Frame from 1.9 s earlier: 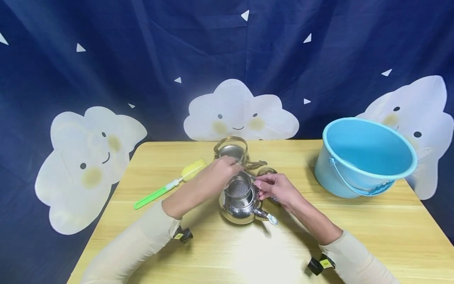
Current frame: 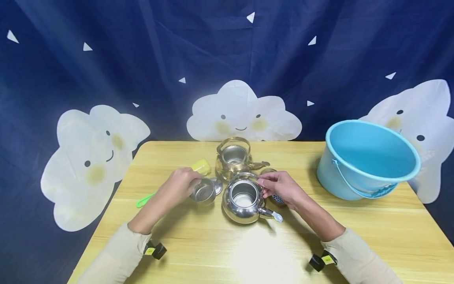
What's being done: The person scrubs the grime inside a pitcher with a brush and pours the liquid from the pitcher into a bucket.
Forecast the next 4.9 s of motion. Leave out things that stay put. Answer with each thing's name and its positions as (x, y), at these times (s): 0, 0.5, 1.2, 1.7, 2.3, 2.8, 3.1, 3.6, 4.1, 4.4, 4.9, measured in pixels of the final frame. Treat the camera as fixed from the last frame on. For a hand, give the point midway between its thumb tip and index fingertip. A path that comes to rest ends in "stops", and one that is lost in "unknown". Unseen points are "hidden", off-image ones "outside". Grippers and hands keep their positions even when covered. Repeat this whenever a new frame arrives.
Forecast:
metal tea strainer basket: (203, 192) (201, 198) (202, 203) stops
yellow sponge brush with green handle: (150, 198) (150, 198) (150, 198) (150, 198) (150, 198) (150, 198) (150, 198) (177, 183) stops
left hand: (199, 181) (197, 187) (198, 194) (199, 194) (197, 189) (186, 186) (177, 186) (169, 188) (167, 188) stops

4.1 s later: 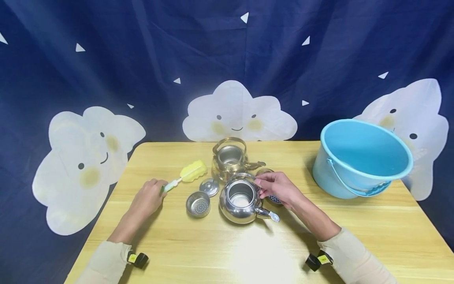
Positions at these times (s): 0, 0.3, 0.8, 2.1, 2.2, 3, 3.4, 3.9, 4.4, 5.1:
yellow sponge brush with green handle: (171, 185) (171, 185) (170, 183) (173, 169) (174, 168) (187, 170) (194, 176) (201, 182) (205, 187) (213, 181)
left hand: (163, 190) (163, 191) (162, 189) (163, 173) (164, 172) (178, 174) (186, 180) (192, 186) (192, 190) (202, 183)

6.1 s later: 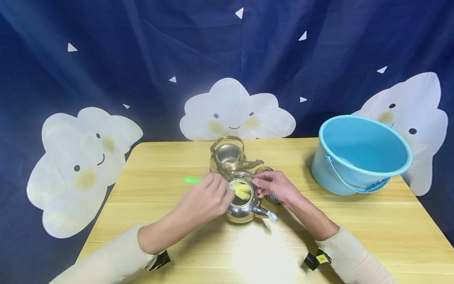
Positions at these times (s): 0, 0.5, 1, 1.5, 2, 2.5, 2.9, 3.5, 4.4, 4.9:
yellow sponge brush with green handle: (223, 188) (226, 188) (229, 189) (229, 189) (227, 188) (229, 188) (230, 188) (231, 191) (219, 174) (235, 190)

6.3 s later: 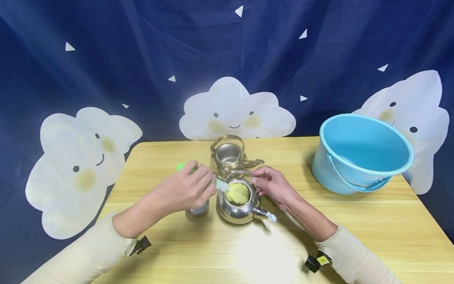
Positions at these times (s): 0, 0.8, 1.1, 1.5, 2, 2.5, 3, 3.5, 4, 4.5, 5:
yellow sponge brush with green handle: (219, 184) (205, 182) (203, 184) (201, 185) (196, 185) (190, 185) (181, 183) (174, 180) (170, 178) (161, 178) (159, 181)
left hand: (209, 178) (193, 177) (188, 177) (187, 182) (180, 180) (177, 181) (170, 180) (162, 178) (156, 178) (146, 182) (146, 187)

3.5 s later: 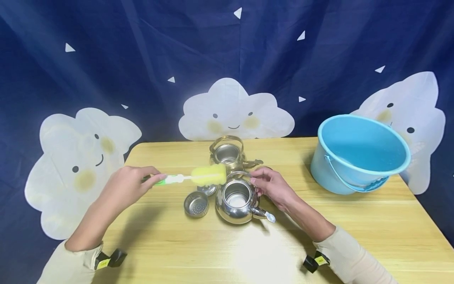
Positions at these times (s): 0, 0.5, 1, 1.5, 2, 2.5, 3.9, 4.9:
yellow sponge brush with green handle: (174, 179) (170, 177) (161, 177) (159, 181) (162, 184) (163, 185) (168, 187) (168, 187)
left hand: (161, 178) (155, 179) (145, 182) (145, 187) (150, 190) (152, 192) (177, 179) (222, 174)
right hand: (249, 179) (250, 179) (249, 179) (250, 179) (250, 179) (250, 179) (250, 180) (258, 196)

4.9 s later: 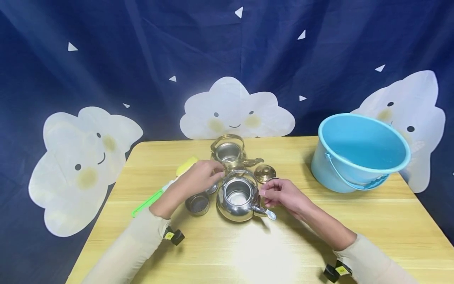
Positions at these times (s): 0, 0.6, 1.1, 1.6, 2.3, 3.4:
silver metal teapot: (238, 199) (238, 199) (238, 199) (239, 197) (249, 175) (283, 136)
left hand: (223, 173) (233, 175) (229, 177) (228, 172) (231, 152) (271, 105)
right hand: (259, 194) (260, 209) (258, 212) (260, 204) (281, 176) (319, 140)

